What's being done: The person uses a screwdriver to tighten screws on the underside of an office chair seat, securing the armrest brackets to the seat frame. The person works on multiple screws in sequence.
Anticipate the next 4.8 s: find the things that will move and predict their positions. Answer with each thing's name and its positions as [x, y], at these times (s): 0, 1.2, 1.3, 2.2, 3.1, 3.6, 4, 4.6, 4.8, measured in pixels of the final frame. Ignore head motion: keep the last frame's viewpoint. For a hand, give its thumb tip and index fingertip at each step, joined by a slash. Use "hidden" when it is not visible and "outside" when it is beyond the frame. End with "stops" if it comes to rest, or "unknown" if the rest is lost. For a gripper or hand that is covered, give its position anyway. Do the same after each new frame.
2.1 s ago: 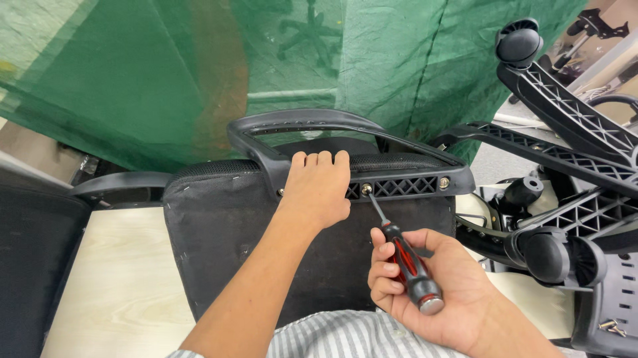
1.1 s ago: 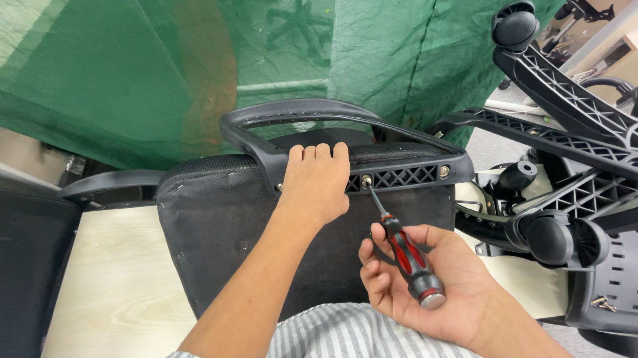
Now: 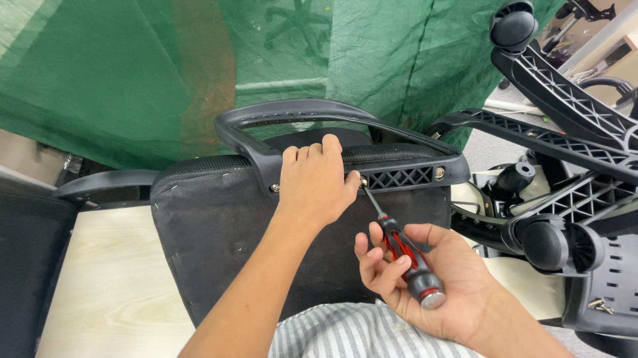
red and black screwdriver: [404, 255] [408, 249] stops
left hand: [351, 176]/[333, 154] [354, 178]/[328, 155] [355, 177]/[327, 153] [355, 177]/[320, 142] [356, 176]/[320, 140] [357, 177]/[320, 144] stops
right hand: [403, 229]/[376, 230] [403, 225]/[383, 227] [403, 223]/[383, 229] [400, 221]/[380, 232] [404, 222]/[387, 230] [402, 217]/[394, 239] [402, 228]/[380, 228] [407, 219]/[394, 233] [401, 216]/[394, 237]

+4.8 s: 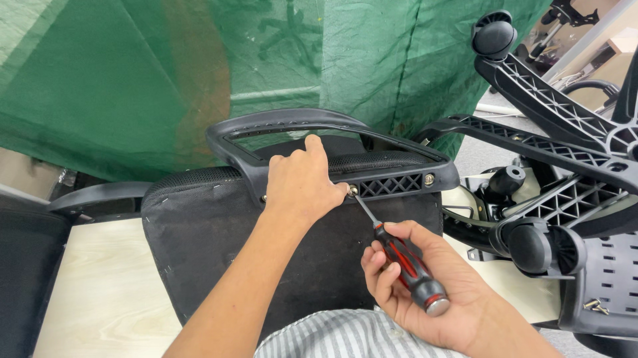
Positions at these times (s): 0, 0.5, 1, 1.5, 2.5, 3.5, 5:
red and black screwdriver: [403, 261] [398, 264] [403, 257] [400, 260] [397, 254] [393, 257] [390, 257]
right hand: [391, 226]/[385, 246] [390, 233]/[370, 245] [393, 225]/[383, 239] [391, 226]/[362, 238] [384, 211]/[372, 237] [379, 211]/[366, 235] [380, 220]/[365, 235]

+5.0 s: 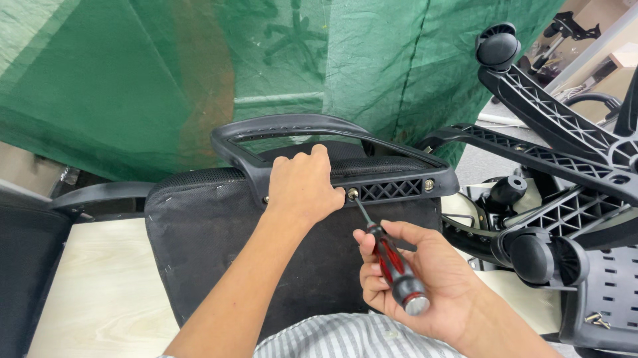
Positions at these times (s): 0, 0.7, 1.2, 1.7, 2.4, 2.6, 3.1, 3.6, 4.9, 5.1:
red and black screwdriver: [392, 261] [392, 260] [399, 250] [397, 263] [398, 268] [396, 265] [403, 257] [404, 252] [403, 257] [410, 257]
right hand: [382, 224]/[367, 239] [385, 231]/[358, 231] [389, 215]/[383, 232] [387, 227]/[367, 241] [390, 235]/[367, 246] [386, 230]/[368, 246] [388, 221]/[385, 245] [393, 220]/[374, 232] [393, 228]/[373, 244] [406, 232]/[375, 238]

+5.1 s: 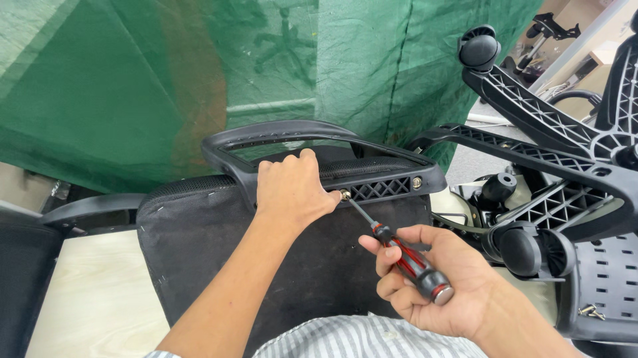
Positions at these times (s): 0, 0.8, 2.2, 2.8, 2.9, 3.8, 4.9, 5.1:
red and black screwdriver: [406, 259] [402, 265] [406, 253] [410, 242] [406, 243] [413, 209] [395, 231] [392, 227]
black chair seat with armrest: [288, 254] [288, 254] [300, 256] [307, 253] stops
right hand: [400, 234]/[370, 241] [383, 232]/[387, 255] [385, 228]/[377, 236] [383, 204]/[390, 232] [384, 208]/[388, 231] [397, 183]/[388, 199] [381, 209]/[371, 219] [384, 203]/[369, 215]

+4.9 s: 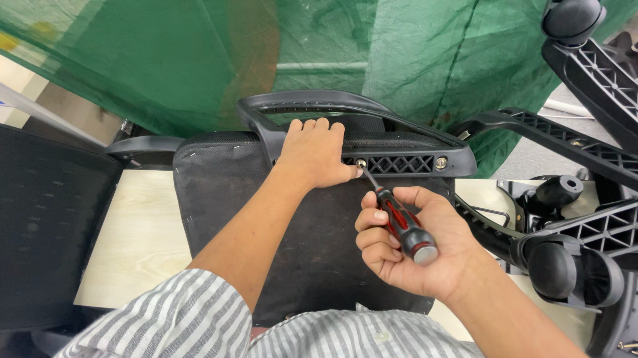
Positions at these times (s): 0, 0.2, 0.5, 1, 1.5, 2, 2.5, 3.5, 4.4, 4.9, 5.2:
red and black screwdriver: [399, 219] [398, 214] [393, 205] [405, 205] [403, 208] [420, 168] [376, 158] [369, 154] [377, 165] [383, 169] [362, 169]
black chair seat with armrest: [312, 223] [311, 221] [310, 221] [307, 223] [306, 221] [304, 222] [300, 221] stops
right hand: [389, 193]/[374, 201] [394, 187]/[374, 196] [388, 175]/[377, 193] [395, 183]/[373, 184] [407, 187]/[370, 202] [408, 179]/[431, 154] [362, 168]/[391, 143] [372, 164]/[378, 115] [355, 165]/[387, 134] [375, 173]/[402, 150] [356, 183]/[365, 157]

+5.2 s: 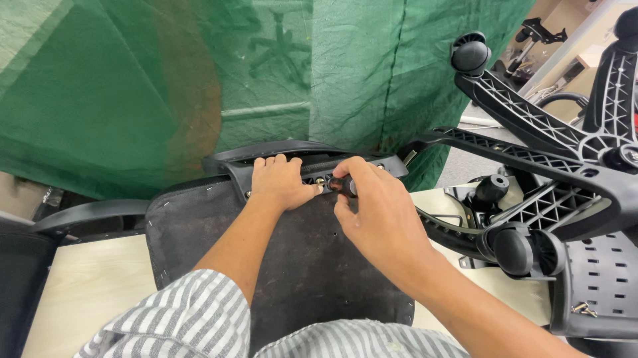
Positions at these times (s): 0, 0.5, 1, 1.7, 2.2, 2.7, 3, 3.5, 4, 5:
red and black screwdriver: [341, 185] [348, 172] [331, 164] [345, 156] [340, 144] [346, 161] [353, 160] [343, 169] [349, 168] [351, 171]
right hand: [338, 197]/[341, 174] [338, 171]/[352, 170] [336, 169]/[336, 159] [352, 160]/[345, 143] [328, 151]/[346, 123] [333, 165]/[341, 136] [338, 169]/[354, 142] [345, 180]/[338, 145] [331, 178]/[349, 144] [324, 180]/[356, 155]

